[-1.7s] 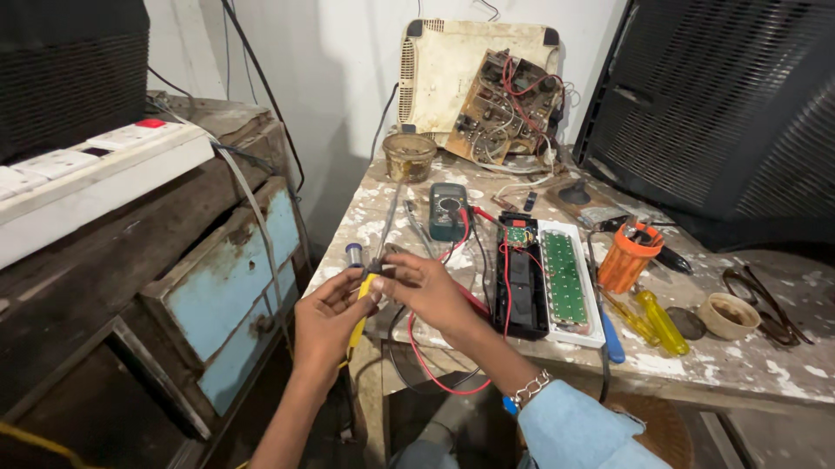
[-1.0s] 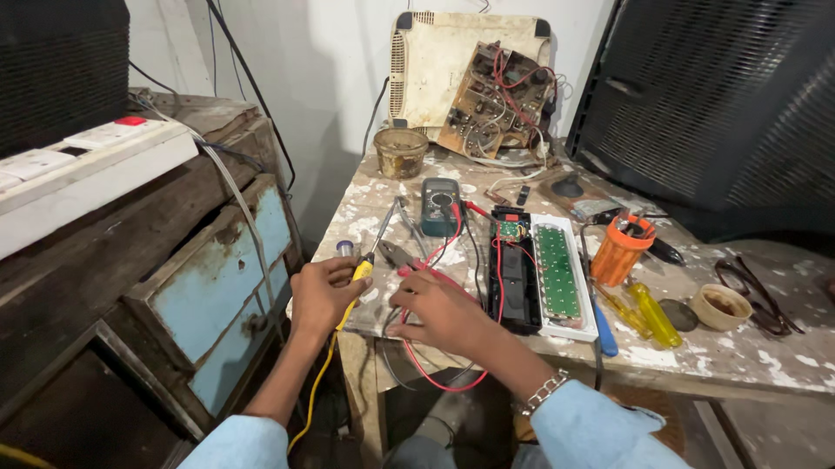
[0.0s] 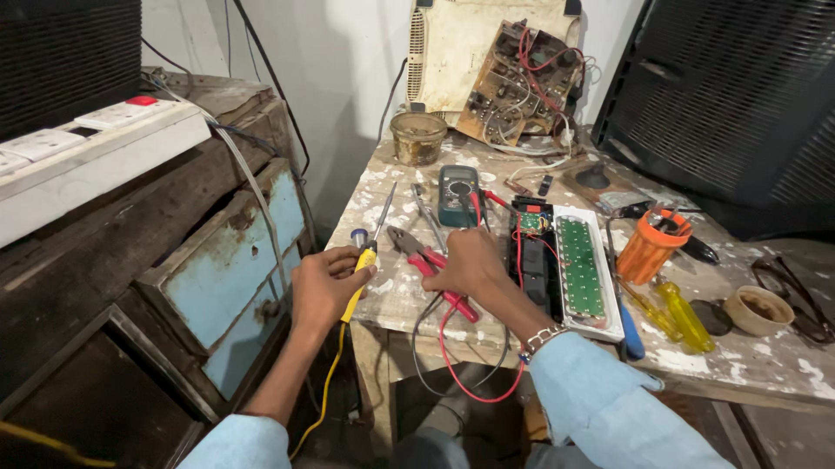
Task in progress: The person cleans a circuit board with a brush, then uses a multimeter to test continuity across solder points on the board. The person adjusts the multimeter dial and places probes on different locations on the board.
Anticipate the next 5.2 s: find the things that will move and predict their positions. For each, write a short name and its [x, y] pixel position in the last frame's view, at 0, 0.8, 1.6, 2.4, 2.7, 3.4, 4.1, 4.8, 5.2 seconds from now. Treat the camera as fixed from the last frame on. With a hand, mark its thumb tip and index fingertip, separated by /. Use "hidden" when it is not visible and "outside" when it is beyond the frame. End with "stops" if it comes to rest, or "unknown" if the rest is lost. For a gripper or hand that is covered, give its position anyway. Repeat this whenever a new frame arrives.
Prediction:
left hand: [373, 269]/[361, 254] [368, 270]/[358, 258] [384, 269]/[372, 254] [428, 272]/[418, 249] [503, 274]/[496, 255] [539, 248]/[544, 235] [538, 243]/[539, 237] stops
right hand: [429, 285]/[462, 266] [435, 295]/[447, 255] [446, 292]/[451, 259] [518, 248]/[517, 236] [568, 251]/[571, 229] [559, 252]/[556, 247] [556, 252]/[556, 248] [567, 244]/[561, 251] [561, 245]/[555, 252]

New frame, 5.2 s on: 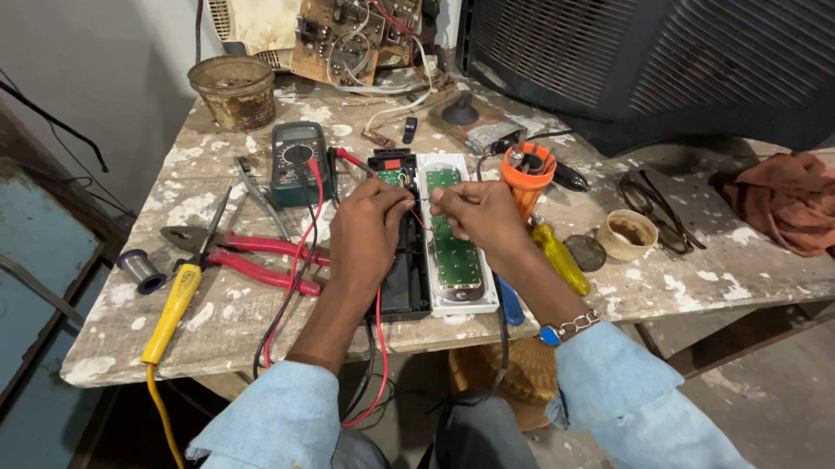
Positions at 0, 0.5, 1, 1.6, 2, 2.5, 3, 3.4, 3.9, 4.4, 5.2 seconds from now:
left hand: [407, 201]/[407, 195] [407, 201]/[406, 195] [410, 202]/[409, 195] [413, 200]/[410, 186] [329, 216]/[325, 197] [182, 277]/[154, 231] outside outside unknown
right hand: [434, 194]/[431, 202] [440, 197]/[435, 204] [437, 197]/[436, 200] [444, 189]/[449, 186] [379, 201]/[386, 194] [204, 252]/[202, 230] outside outside outside outside outside

